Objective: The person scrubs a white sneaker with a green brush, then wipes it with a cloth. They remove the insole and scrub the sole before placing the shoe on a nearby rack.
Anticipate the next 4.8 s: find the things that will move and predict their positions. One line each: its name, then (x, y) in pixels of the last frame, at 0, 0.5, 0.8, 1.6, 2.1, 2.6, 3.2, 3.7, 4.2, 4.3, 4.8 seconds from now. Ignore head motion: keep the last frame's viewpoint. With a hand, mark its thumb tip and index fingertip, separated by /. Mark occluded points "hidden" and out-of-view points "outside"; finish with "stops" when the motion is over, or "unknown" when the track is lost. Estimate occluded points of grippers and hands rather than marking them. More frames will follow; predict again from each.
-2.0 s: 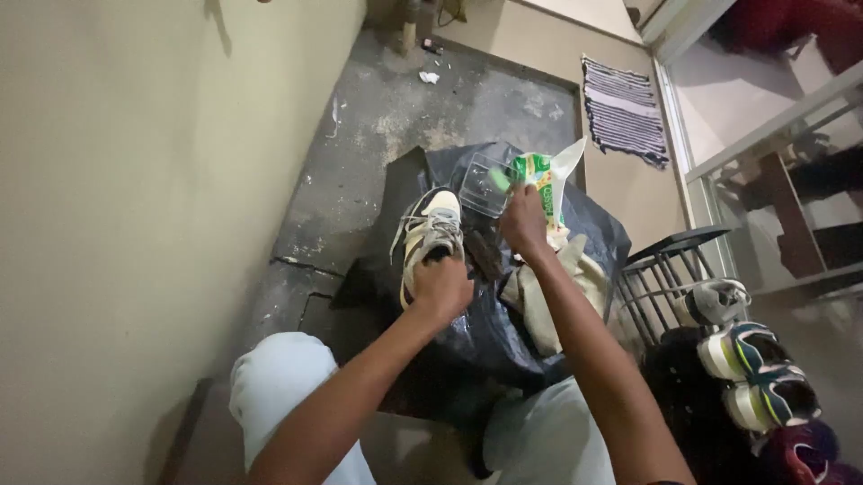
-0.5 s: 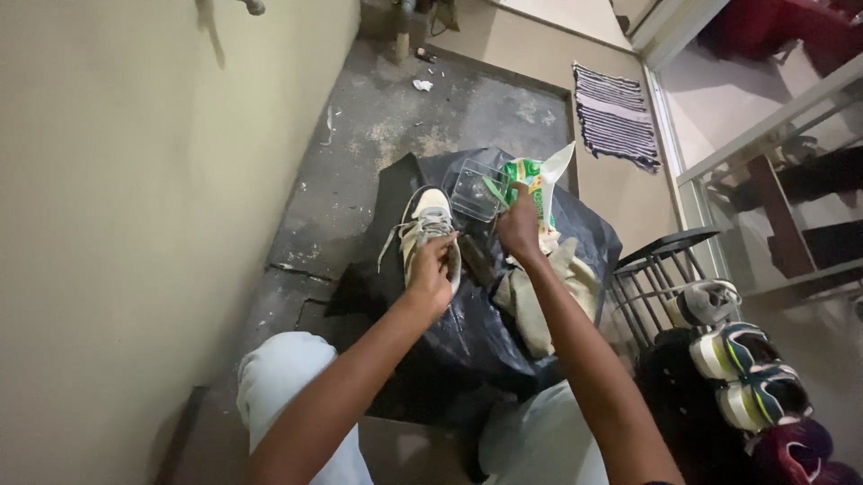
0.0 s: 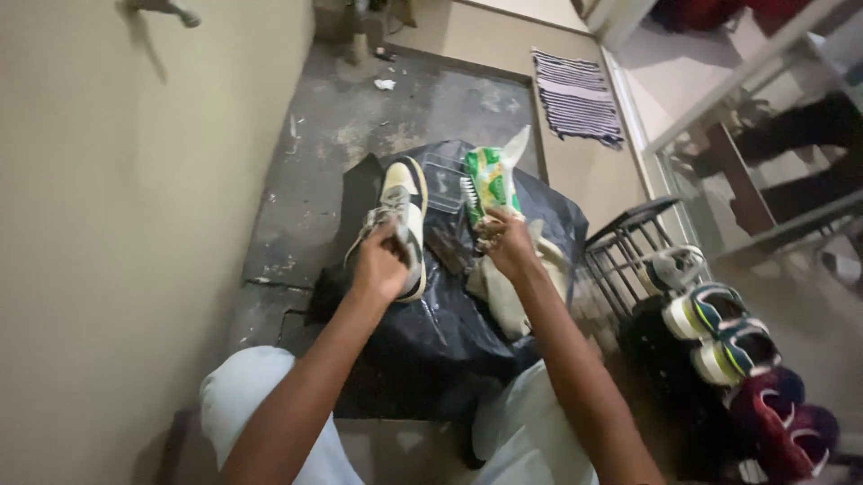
white, black and grey sneaker: (401, 224) (421, 217) (431, 227) (420, 237) (403, 234) (402, 248) (398, 246) (404, 232) (412, 246) (406, 240) (404, 261)
green scrub brush: (477, 198) (486, 233) (502, 229) (456, 217) (419, 263) (450, 205) (401, 302) (422, 257) (458, 229) (424, 290) (405, 294)
left hand: (397, 215)/(399, 217) (395, 230)/(398, 229) (413, 237)/(412, 241) (402, 237)/(411, 245) (358, 225)/(380, 223) (365, 231)/(387, 226) (372, 238)/(379, 233) (383, 236)/(388, 234) (394, 252)/(393, 241) (382, 240)/(375, 240) (384, 262)/(385, 251)
right hand: (489, 221)/(486, 209) (489, 268)/(497, 235) (506, 251)/(512, 235) (460, 248)/(466, 244) (434, 284)/(429, 276) (460, 235)/(456, 222) (421, 326)/(417, 317) (445, 283)/(441, 273) (476, 260)/(469, 246) (441, 315)/(436, 306) (429, 312)/(422, 303)

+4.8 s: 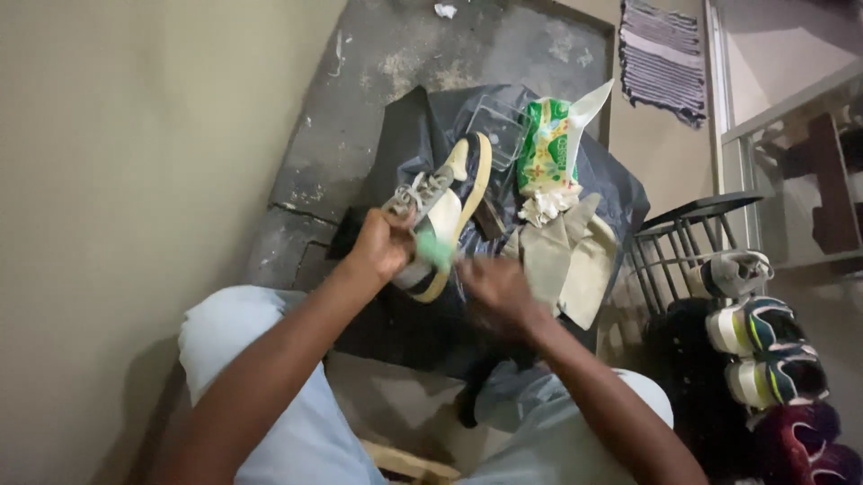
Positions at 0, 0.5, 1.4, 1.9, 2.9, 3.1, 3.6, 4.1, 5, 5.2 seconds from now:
white, black and grey sneaker: (441, 213) (432, 211) (432, 210) (431, 219) (400, 180) (399, 178) (404, 178) (411, 186) (439, 201) (435, 196)
green scrub brush: (437, 251) (463, 199) (433, 246) (445, 212) (501, 123) (503, 114) (502, 120) (500, 140) (493, 173) (448, 215)
left hand: (418, 211)/(421, 198) (435, 185)/(420, 184) (404, 193)/(410, 223) (405, 194)/(416, 212) (359, 152)/(381, 193) (363, 145)/(374, 159) (384, 148)/(381, 163) (387, 160)/(380, 195) (428, 195)/(400, 212) (422, 186)/(402, 208)
right hand: (460, 275)/(453, 264) (473, 232)/(468, 217) (457, 276)/(448, 259) (467, 239)/(459, 231) (500, 137)/(507, 119) (502, 129)/(511, 116) (504, 134)/(506, 122) (506, 170)/(504, 140) (502, 211)/(493, 183) (464, 258)/(453, 235)

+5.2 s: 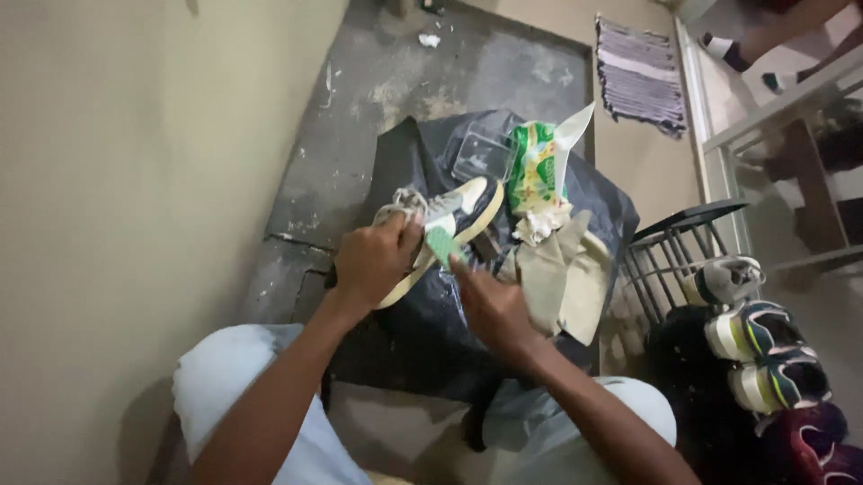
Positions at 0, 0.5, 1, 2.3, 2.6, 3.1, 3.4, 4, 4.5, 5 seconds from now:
white, black and grey sneaker: (430, 229) (432, 241) (436, 239) (431, 243) (431, 242) (424, 221) (431, 229) (438, 253) (447, 261) (446, 237)
green scrub brush: (444, 247) (464, 215) (467, 209) (434, 291) (441, 265) (416, 306) (458, 237) (461, 229) (475, 217) (456, 255)
left hand: (418, 220)/(399, 242) (404, 210)/(403, 249) (411, 214)/(418, 240) (418, 212)/(433, 242) (422, 207)/(415, 205) (433, 195)/(421, 183) (440, 206)/(419, 193) (426, 226)/(433, 219) (440, 318)/(430, 230) (438, 311)/(422, 218)
right hand: (462, 287)/(450, 265) (482, 254)/(471, 240) (479, 244)/(471, 225) (452, 321)/(444, 300) (463, 303)/(451, 288) (449, 324)/(426, 315) (480, 268)/(460, 252) (478, 266)/(470, 253) (487, 257)/(480, 238) (468, 296)/(462, 272)

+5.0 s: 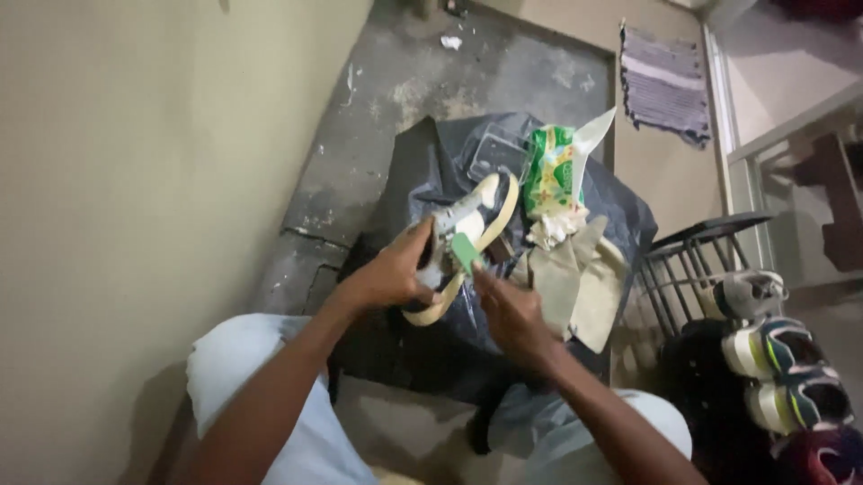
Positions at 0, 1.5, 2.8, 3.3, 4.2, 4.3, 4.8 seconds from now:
white, black and grey sneaker: (457, 234) (456, 250) (450, 222) (432, 170) (450, 184) (450, 188) (464, 205)
green scrub brush: (467, 253) (532, 191) (484, 231) (482, 257) (496, 252) (491, 268) (498, 269)
left hand: (446, 307)/(434, 215) (433, 234)/(420, 253) (465, 248)/(451, 212) (461, 260)/(427, 167) (456, 268)/(443, 181) (462, 259)/(445, 183) (466, 249)/(458, 203)
right hand: (476, 295)/(471, 270) (535, 232)/(531, 211) (500, 270)/(492, 247) (485, 305)/(477, 288) (487, 305)/(488, 280) (485, 319)/(489, 290) (497, 316)/(498, 287)

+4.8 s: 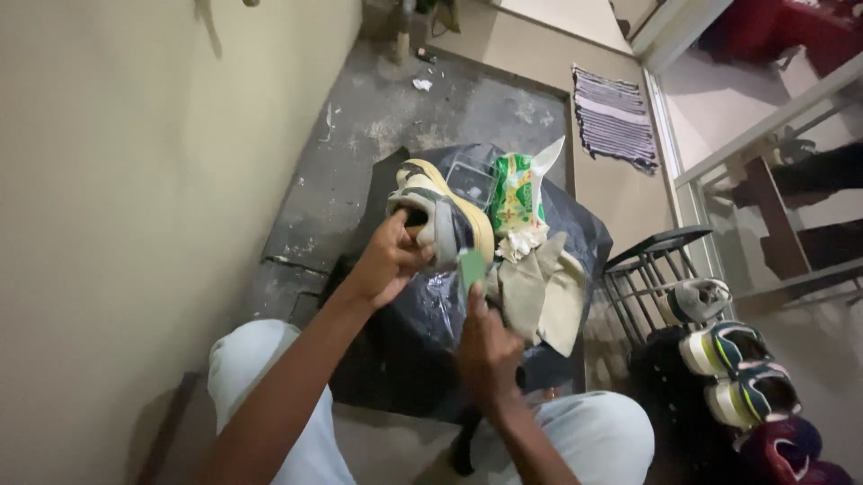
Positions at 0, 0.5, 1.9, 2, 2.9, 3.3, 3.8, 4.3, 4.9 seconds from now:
white, black and grey sneaker: (438, 216) (441, 238) (440, 281) (439, 288) (412, 280) (424, 279) (433, 283) (427, 278) (437, 266)
green scrub brush: (471, 272) (509, 219) (465, 225) (471, 204) (485, 174) (476, 178) (482, 170) (500, 185) (439, 293)
left hand: (441, 253)/(433, 214) (481, 284)/(476, 263) (430, 214)/(435, 227) (433, 217)/(436, 229) (447, 245)/(428, 236) (451, 227)/(446, 230) (452, 236)/(449, 238) (446, 219)/(446, 228) (438, 203)/(441, 217)
right hand: (472, 315)/(472, 288) (510, 274)/(504, 244) (482, 266)/(470, 241) (478, 242)/(471, 215) (483, 186)/(488, 178) (475, 197)/(480, 182) (483, 184)/(485, 178) (505, 204)/(507, 186) (459, 315)/(449, 300)

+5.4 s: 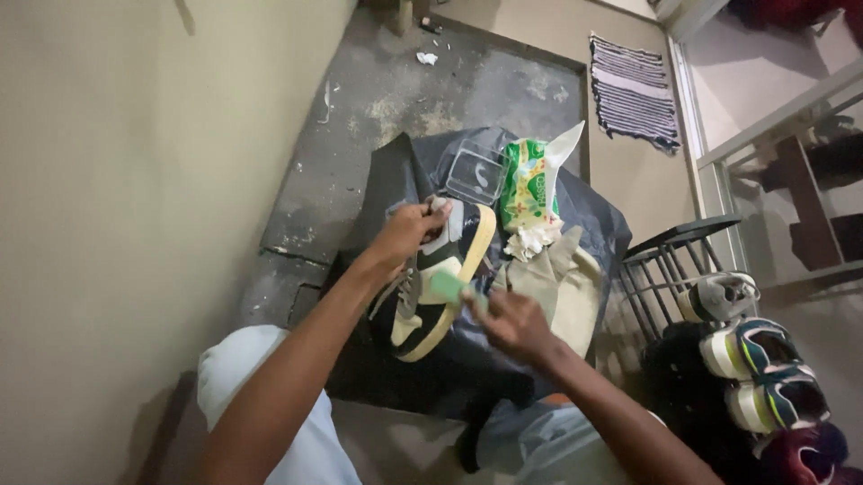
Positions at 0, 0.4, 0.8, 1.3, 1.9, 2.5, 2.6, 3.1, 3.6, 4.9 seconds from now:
green scrub brush: (452, 288) (451, 298) (451, 300) (484, 252) (472, 236) (439, 302) (448, 287) (460, 264) (465, 260) (461, 282)
left hand: (457, 208)/(455, 225) (452, 213)/(451, 216) (448, 202)/(445, 203) (445, 205)/(448, 212) (442, 206)/(444, 216) (435, 197)/(432, 200) (434, 199)/(430, 206) (430, 198)/(428, 204) (437, 200)/(425, 206) (436, 208)/(436, 215)
right hand: (476, 314)/(463, 300) (484, 318)/(461, 309) (478, 325)/(463, 310) (513, 278)/(497, 263) (495, 275)/(480, 252) (474, 319)/(452, 314) (484, 311)/(468, 305) (497, 292)/(476, 279) (494, 289)/(473, 268) (488, 304)/(472, 291)

